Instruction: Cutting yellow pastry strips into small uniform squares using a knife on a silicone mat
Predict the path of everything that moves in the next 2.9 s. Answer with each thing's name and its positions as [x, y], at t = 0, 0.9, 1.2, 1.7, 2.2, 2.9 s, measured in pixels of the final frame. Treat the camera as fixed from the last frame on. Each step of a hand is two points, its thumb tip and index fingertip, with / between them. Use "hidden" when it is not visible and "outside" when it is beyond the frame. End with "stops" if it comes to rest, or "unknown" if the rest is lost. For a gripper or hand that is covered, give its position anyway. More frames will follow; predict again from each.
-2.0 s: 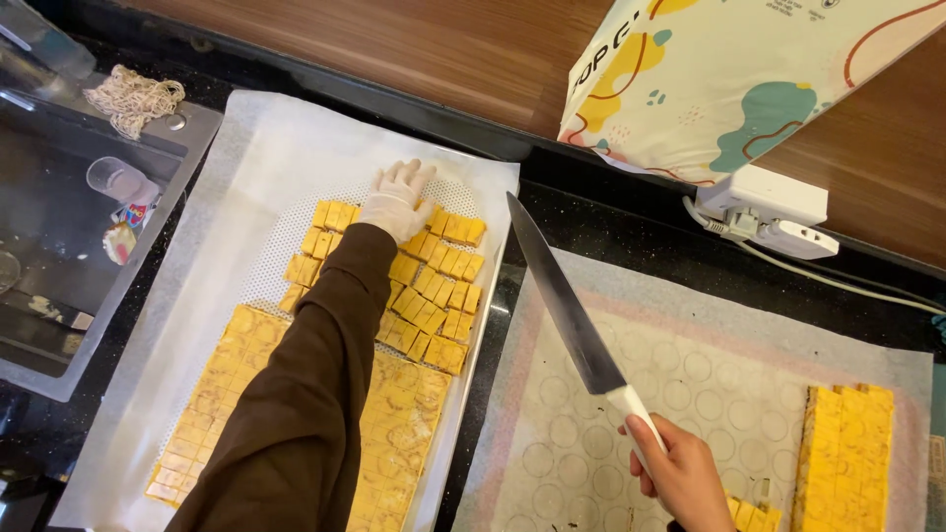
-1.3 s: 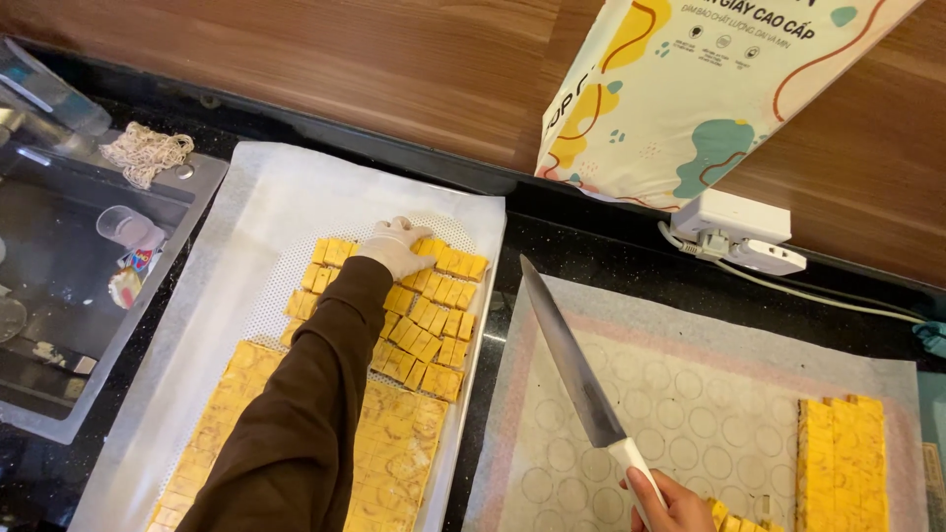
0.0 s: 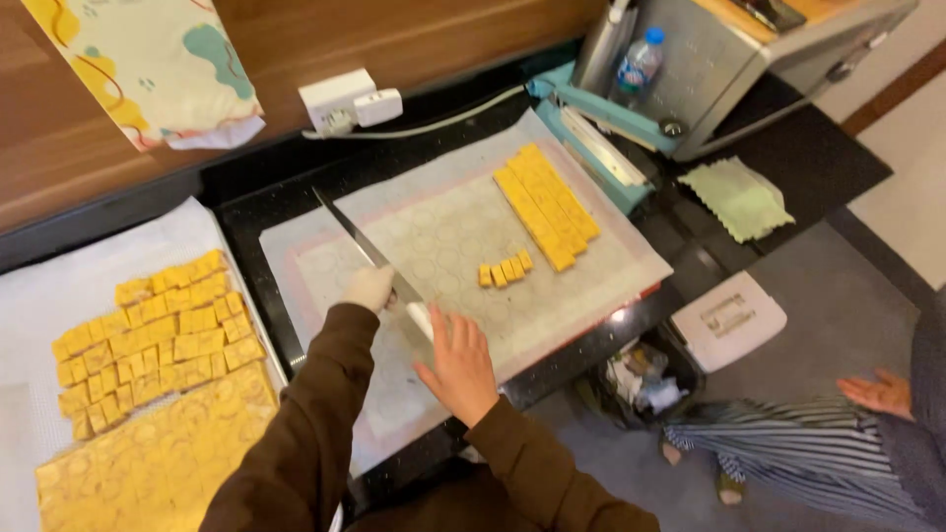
large white-handled knife: [387, 272] [476, 235] [547, 264] [589, 275] [548, 305] [547, 321]
row of five small yellow pastry pieces: [506, 270] [506, 270] [506, 270] [520, 262] [481, 296] [487, 288]
left hand: [398, 274]/[397, 298] [485, 240]/[486, 261] [544, 224]/[490, 237] [528, 254]/[482, 234] [512, 333]/[465, 274] [515, 320]/[472, 255]
right hand: [419, 365]/[434, 308] [520, 357]/[535, 285] [580, 331]/[583, 315] [634, 353]/[633, 336] [604, 367]/[602, 362] [590, 390]/[580, 391]

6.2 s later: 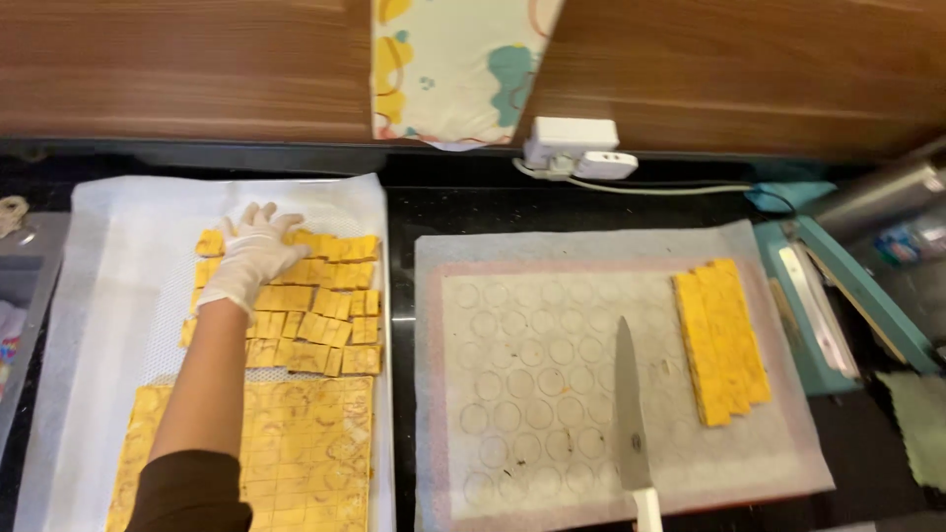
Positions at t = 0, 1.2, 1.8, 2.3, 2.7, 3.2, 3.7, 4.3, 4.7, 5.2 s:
large white-handled knife: [633, 436] [824, 471] [774, 468] [656, 452] [644, 424] [639, 422] [641, 428] [637, 417] [634, 409] [626, 412]
long yellow pastry strip: [701, 349] [729, 357] [655, 365] [585, 417] [580, 416] [588, 419] [645, 434] stops
left hand: [317, 247]/[305, 218] [727, 418]/[698, 372] [588, 400]/[574, 346] [475, 427]/[514, 382] [495, 417]/[506, 376] [510, 423]/[507, 377] [648, 379]/[653, 348] [651, 375]/[653, 343] [644, 364]/[643, 332] [628, 365]/[629, 333]
right hand: [612, 502]/[611, 493] outside outside outside [656, 501]/[651, 505] [645, 496]/[647, 502] [644, 493]/[649, 503] [639, 484]/[642, 493] [636, 476]/[636, 484] [628, 475]/[631, 483]

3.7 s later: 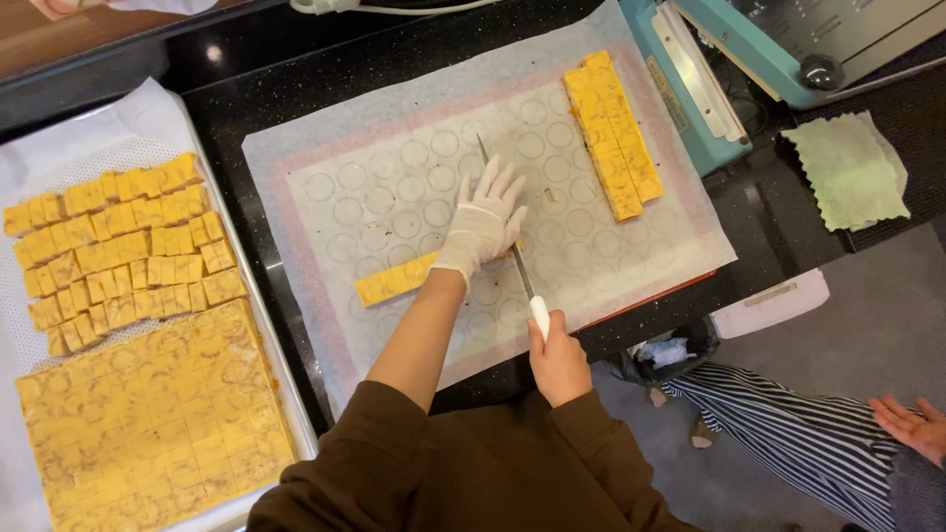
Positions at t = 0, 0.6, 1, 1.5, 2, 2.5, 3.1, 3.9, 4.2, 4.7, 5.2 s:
large white-handled knife: [520, 263] [519, 254] [506, 246] [502, 252] [501, 247] [497, 250] [498, 238] [488, 246] [486, 245] [486, 240] [477, 246]
left hand: [522, 213]/[524, 179] [529, 208]/[527, 174] [514, 198]/[510, 165] [504, 206]/[502, 172] [506, 204]/[504, 172] [502, 219]/[482, 165] [484, 271]/[470, 237] [453, 247]/[481, 186] [453, 249]/[480, 187] [455, 240]/[479, 185] [443, 236]/[469, 183]
right hand: [529, 322]/[544, 329] [528, 315]/[539, 322] [515, 309]/[526, 316] [511, 310]/[524, 317] [511, 306]/[523, 314] [508, 308]/[520, 313] [511, 305]/[523, 311] [502, 311]/[515, 316] [500, 309]/[513, 316] [497, 305]/[513, 311] [491, 311]/[506, 317]

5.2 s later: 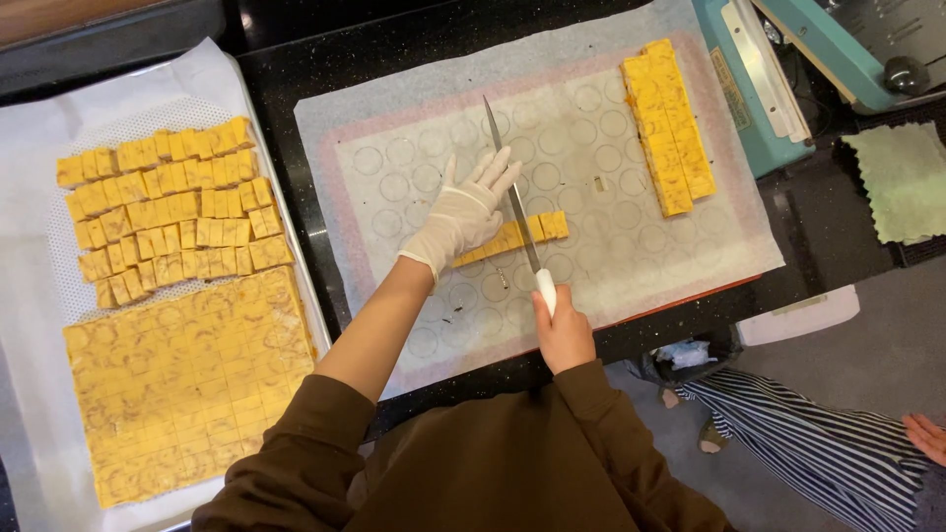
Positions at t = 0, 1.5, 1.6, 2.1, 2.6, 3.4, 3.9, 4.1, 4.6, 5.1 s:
large white-handled knife: [525, 229] [524, 234] [523, 241] [518, 228] [532, 256] [519, 244] [516, 253] [515, 250] [516, 253] [524, 231]
left hand: [492, 217]/[522, 164] [491, 221]/[514, 173] [495, 229]/[512, 175] [502, 272]/[492, 238] [499, 272]/[488, 239] [502, 264]/[487, 223] [521, 219]/[518, 174] [519, 217]/[517, 173] [488, 274]/[469, 244] [485, 277]/[469, 247]
right hand: [535, 295]/[547, 302] [533, 302]/[545, 305] [534, 303]/[547, 307] [530, 294]/[544, 298] [542, 321]/[556, 324] [527, 312]/[541, 317] [523, 311]/[537, 317] [519, 308]/[533, 310] [522, 316]/[536, 321] [532, 294]/[545, 296]

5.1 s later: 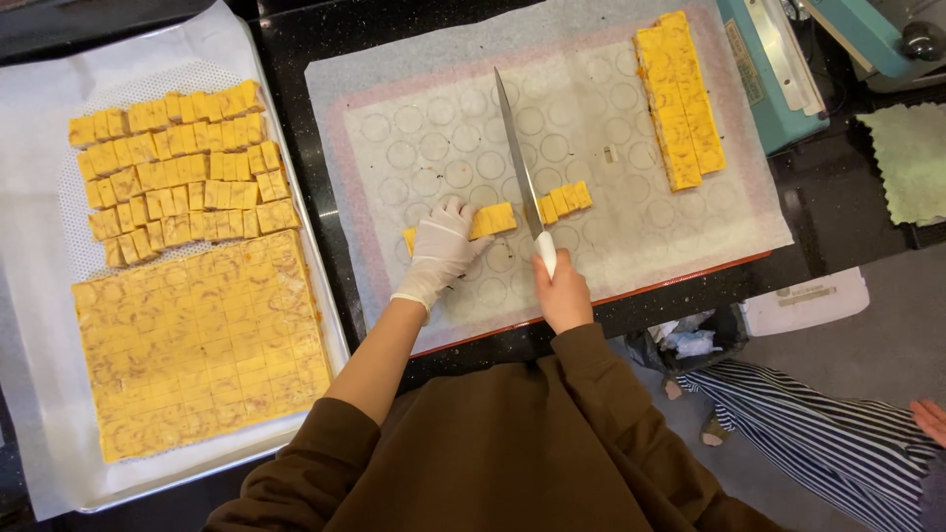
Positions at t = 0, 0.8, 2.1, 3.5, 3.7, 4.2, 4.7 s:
large white-handled knife: [528, 195] [516, 211] [522, 226] [512, 215] [508, 222] [512, 211] [512, 224]
left hand: [488, 245]/[473, 214] [509, 205]/[502, 151] [504, 245]/[492, 214] [492, 251]/[477, 218] [496, 234]/[509, 174] [498, 212]/[517, 174] [461, 264]/[448, 199]
right hand: [534, 258]/[547, 262] [525, 270]/[539, 280] [531, 286]/[543, 291] [523, 277]/[534, 289] [516, 283]/[530, 290] [514, 275]/[525, 277] [520, 287]/[534, 287]

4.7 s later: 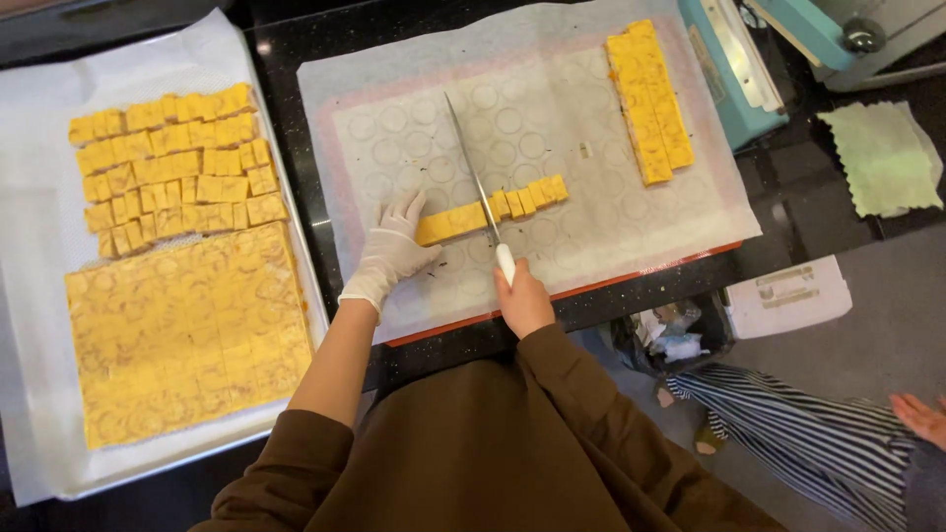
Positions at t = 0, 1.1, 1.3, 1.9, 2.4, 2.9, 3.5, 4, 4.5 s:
large white-handled knife: [486, 211] [475, 222] [475, 223] [472, 219] [469, 216] [473, 215] [453, 228] stops
left hand: [440, 253]/[427, 191] [458, 192]/[467, 147] [459, 195]/[470, 157] [445, 194]/[467, 156] [448, 199]/[463, 160] [434, 207]/[432, 168] [419, 217]/[441, 169] [418, 221]/[445, 176] [422, 214]/[446, 176]
right hand: [494, 271]/[509, 273] [483, 284]/[499, 292] [481, 283]/[497, 292] [478, 278]/[495, 287] [475, 278]/[488, 286] [480, 281]/[493, 284] [456, 294]/[474, 302] stops

